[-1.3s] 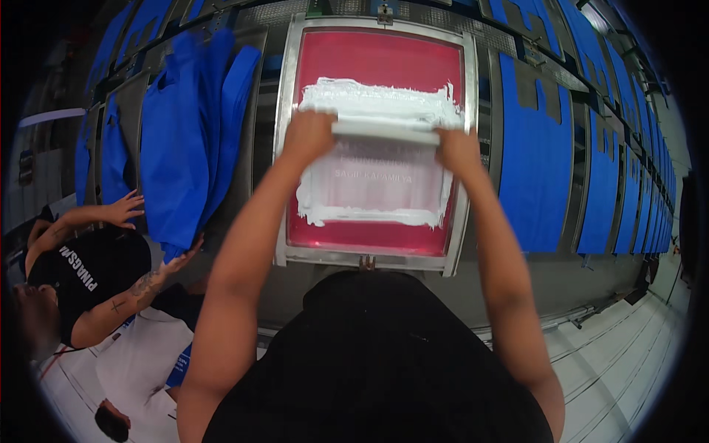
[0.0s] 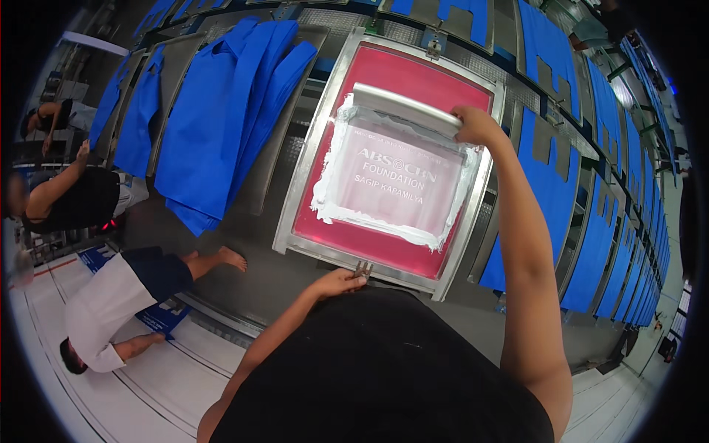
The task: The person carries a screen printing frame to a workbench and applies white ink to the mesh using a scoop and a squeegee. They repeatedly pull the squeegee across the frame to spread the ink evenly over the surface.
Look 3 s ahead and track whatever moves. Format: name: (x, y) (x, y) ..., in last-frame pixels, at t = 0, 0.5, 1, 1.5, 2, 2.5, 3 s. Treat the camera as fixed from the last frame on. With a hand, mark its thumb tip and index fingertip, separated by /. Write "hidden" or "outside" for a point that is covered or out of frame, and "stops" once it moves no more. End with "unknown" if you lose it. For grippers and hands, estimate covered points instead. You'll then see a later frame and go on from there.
metal-handled squeegee: (407, 111) (387, 168) (404, 137) (399, 123) (395, 177) (427, 88) (404, 81)
screen printing frame with red mesh: (391, 164) (387, 171) (388, 167) (384, 167) (383, 167) (374, 168) (374, 168)
left hand: (365, 279)/(359, 290) (371, 280)/(365, 293) (372, 275)/(365, 287) (370, 276)/(365, 287) (374, 275)/(370, 284) (350, 282)/(347, 288) (233, 286)/(234, 291)
right hand: (461, 133)/(452, 115) (436, 189)/(424, 167) (456, 164)/(446, 143) (443, 135)/(434, 118) (439, 192)/(433, 173) (453, 96)/(443, 80) (383, 70)/(398, 54)

